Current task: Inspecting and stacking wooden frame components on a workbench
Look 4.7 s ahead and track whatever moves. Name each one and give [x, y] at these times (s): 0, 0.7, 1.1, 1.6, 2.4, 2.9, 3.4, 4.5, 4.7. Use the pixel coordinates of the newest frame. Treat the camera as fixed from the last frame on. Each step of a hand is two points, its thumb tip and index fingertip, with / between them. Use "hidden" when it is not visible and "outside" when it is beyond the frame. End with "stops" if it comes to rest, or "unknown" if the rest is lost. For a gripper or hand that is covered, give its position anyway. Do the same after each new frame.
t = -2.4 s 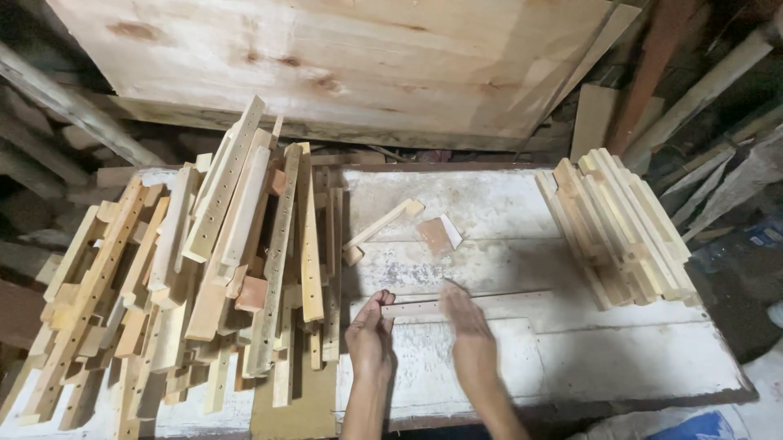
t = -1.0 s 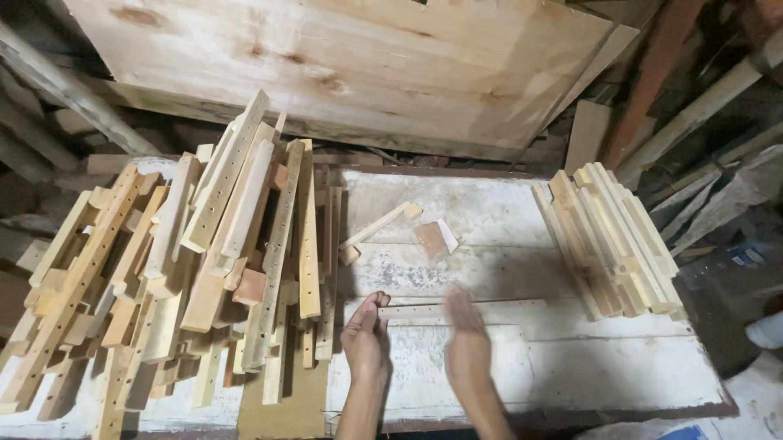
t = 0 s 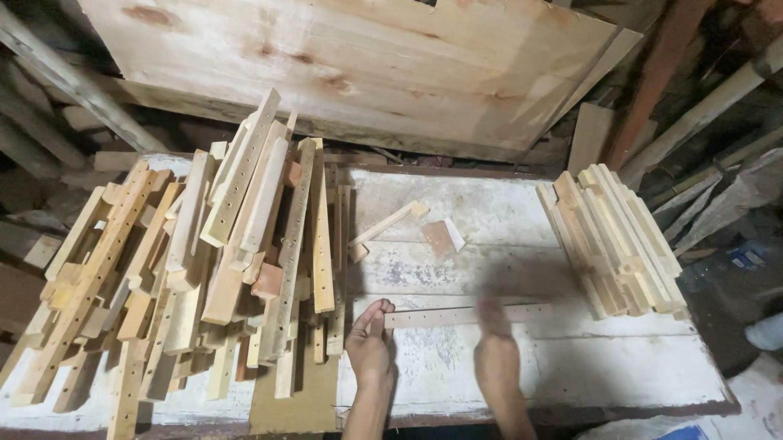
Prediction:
long wooden rail with drilled holes: [467, 315] [508, 314] [495, 309] [465, 314] stops
small worn sandpaper piece: [487, 304] [447, 300] [433, 294] [529, 301] [402, 305] [410, 304] [441, 296] [427, 299] [475, 296]
left hand: [382, 310]/[380, 299] [425, 324]/[414, 290] [413, 314]/[414, 299] [389, 316]/[384, 308] [381, 317]/[381, 306] stops
right hand: [498, 338]/[481, 298] [473, 353]/[445, 308] [457, 342]/[429, 299] [536, 321]/[524, 294] [403, 349]/[393, 313] [424, 345]/[404, 308] [469, 346]/[434, 298] [455, 348]/[417, 303] [499, 350]/[470, 301]

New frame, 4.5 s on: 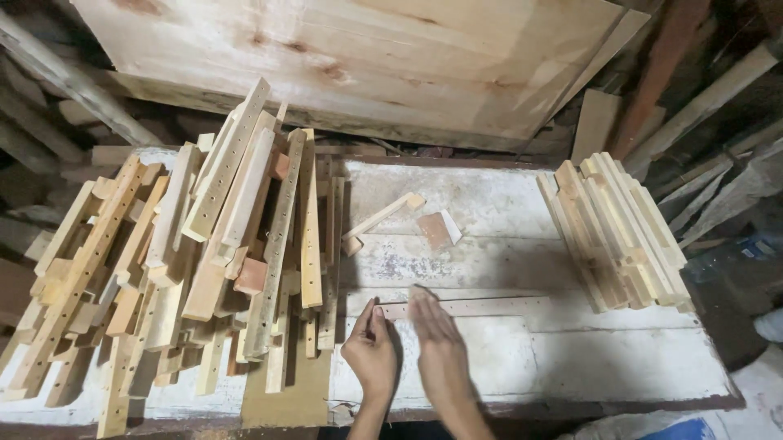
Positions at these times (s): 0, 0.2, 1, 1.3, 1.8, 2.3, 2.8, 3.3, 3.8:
long wooden rail with drilled holes: [464, 308] [460, 308] [461, 307] [463, 311] [473, 324] [469, 325] [468, 326] [469, 327] [483, 321]
small worn sandpaper piece: [420, 295] [470, 291] [480, 293] [475, 293] [519, 308] [481, 302] [504, 306] [464, 305] [565, 343]
left hand: [378, 312]/[372, 301] [378, 314]/[371, 302] [377, 312]/[373, 301] [378, 315]/[375, 303] [387, 323]/[386, 316] [379, 319]/[384, 308] [379, 320]/[384, 308] [379, 318]/[382, 306] [380, 307]/[375, 293]
right hand: [449, 345]/[410, 299] [494, 346]/[464, 296] [498, 340]/[476, 294] [496, 340]/[467, 294] [521, 336]/[519, 307] [501, 341]/[476, 300] [515, 354]/[493, 304] [492, 360]/[459, 307] [577, 321]/[568, 304]

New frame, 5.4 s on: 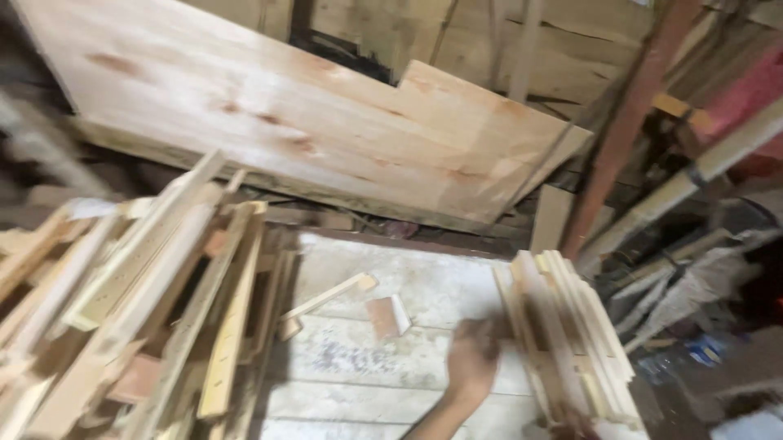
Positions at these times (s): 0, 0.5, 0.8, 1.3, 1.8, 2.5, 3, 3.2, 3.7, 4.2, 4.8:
short wooden bar with end blocks: [327, 297] [337, 298] [362, 305] [404, 397] [404, 424] [405, 419] stops
small worn sandpaper piece: [535, 430] [517, 430] [506, 430] [490, 429] [420, 404] [366, 408] [367, 406] [453, 391] [458, 390] [451, 393] [362, 406]
left hand: [493, 338]/[494, 327] [329, 338]/[287, 321] [326, 340]/[300, 329] [352, 406]/[347, 379] [356, 436]/[357, 411] stops

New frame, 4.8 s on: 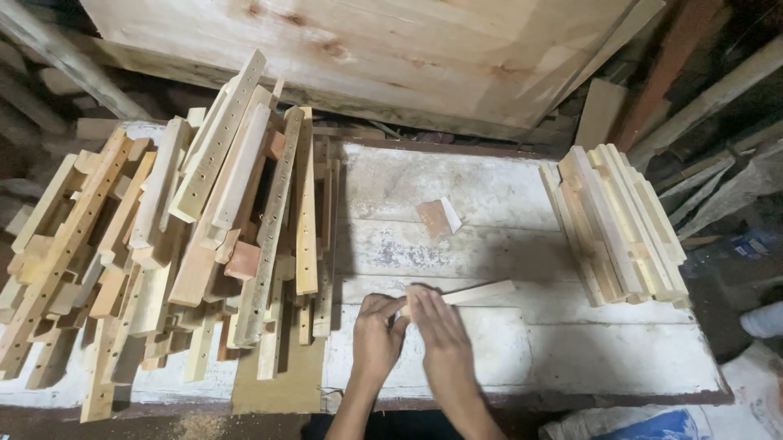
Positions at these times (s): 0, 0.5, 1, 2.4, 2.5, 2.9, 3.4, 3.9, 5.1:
short wooden bar with end blocks: [458, 297] [459, 298] [450, 277] [449, 278] [451, 278] [452, 279] [449, 278] [447, 280] [455, 277]
small worn sandpaper piece: [416, 292] [416, 297] [527, 279] [460, 266] [417, 274] [418, 275] [437, 270] [467, 265] [506, 275]
left hand: [412, 317]/[412, 298] [414, 318]/[412, 298] [412, 294]/[414, 289] [404, 294]/[415, 297] [403, 296]/[416, 299] [404, 296]/[415, 299] [403, 295]/[416, 299] [404, 296]/[402, 284] [424, 300]/[417, 275]
right hand: [459, 338]/[423, 295] [454, 336]/[422, 299] [553, 295]/[547, 276] [472, 309]/[453, 264] [449, 315]/[423, 277] [449, 316]/[424, 277] [459, 313]/[436, 275] [480, 311]/[461, 269] [506, 290]/[511, 267]

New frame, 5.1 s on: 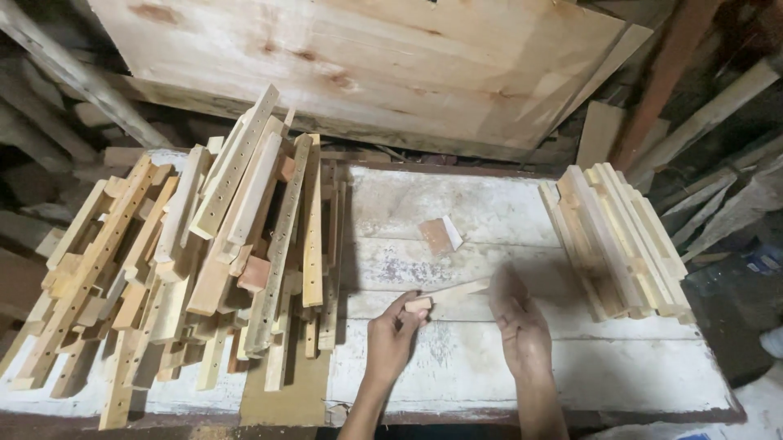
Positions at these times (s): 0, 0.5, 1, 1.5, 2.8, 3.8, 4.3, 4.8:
small worn sandpaper piece: [505, 291] [457, 288] [470, 283] [428, 293] [467, 283] [465, 277] [415, 296] [436, 287]
left hand: [425, 314]/[418, 290] [417, 310]/[425, 297] [416, 309]/[426, 300] [411, 305]/[422, 295] [410, 307]/[418, 295] [406, 296]/[407, 324] stops
right hand: [505, 306]/[511, 283] [487, 329]/[445, 285] [490, 325]/[463, 280] [463, 332]/[430, 292] [485, 320]/[461, 280] [478, 306]/[456, 274] [458, 339]/[421, 296] [474, 336]/[437, 287]

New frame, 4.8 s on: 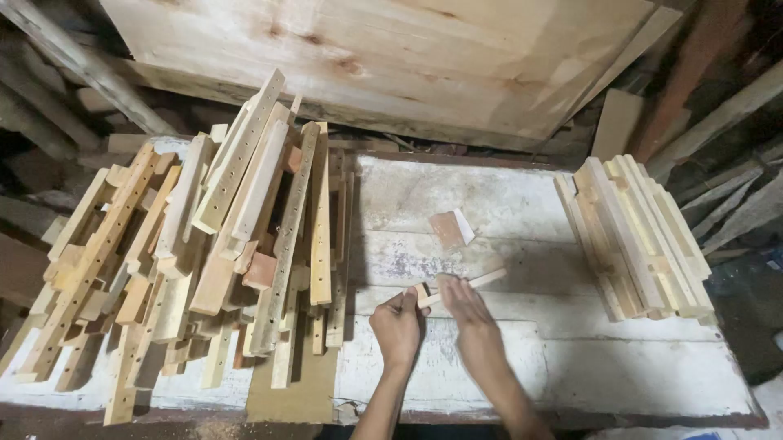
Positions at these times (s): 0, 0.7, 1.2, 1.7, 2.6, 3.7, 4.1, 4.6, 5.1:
short wooden bar with end blocks: [461, 288] [462, 287] [464, 290] [466, 290] [465, 290] [463, 290] [464, 293] [462, 294] [478, 296]
small worn sandpaper piece: [448, 282] [459, 274] [429, 289] [428, 290] [427, 292] [500, 271] [473, 273] [494, 270] [528, 272]
left hand: [412, 290]/[422, 317] [411, 289]/[420, 311] [413, 289]/[419, 319] [413, 290]/[417, 317] [412, 290]/[420, 314] [411, 289]/[428, 309] [412, 292]/[428, 312] [415, 292]/[412, 276] [430, 312]/[430, 286]
right hand: [486, 333]/[449, 282] [484, 327]/[458, 277] [472, 333]/[437, 287] [468, 340]/[435, 290] [471, 342]/[436, 290] [511, 311]/[493, 266] [485, 316]/[467, 276] [509, 315]/[490, 269] [533, 278]/[531, 261]

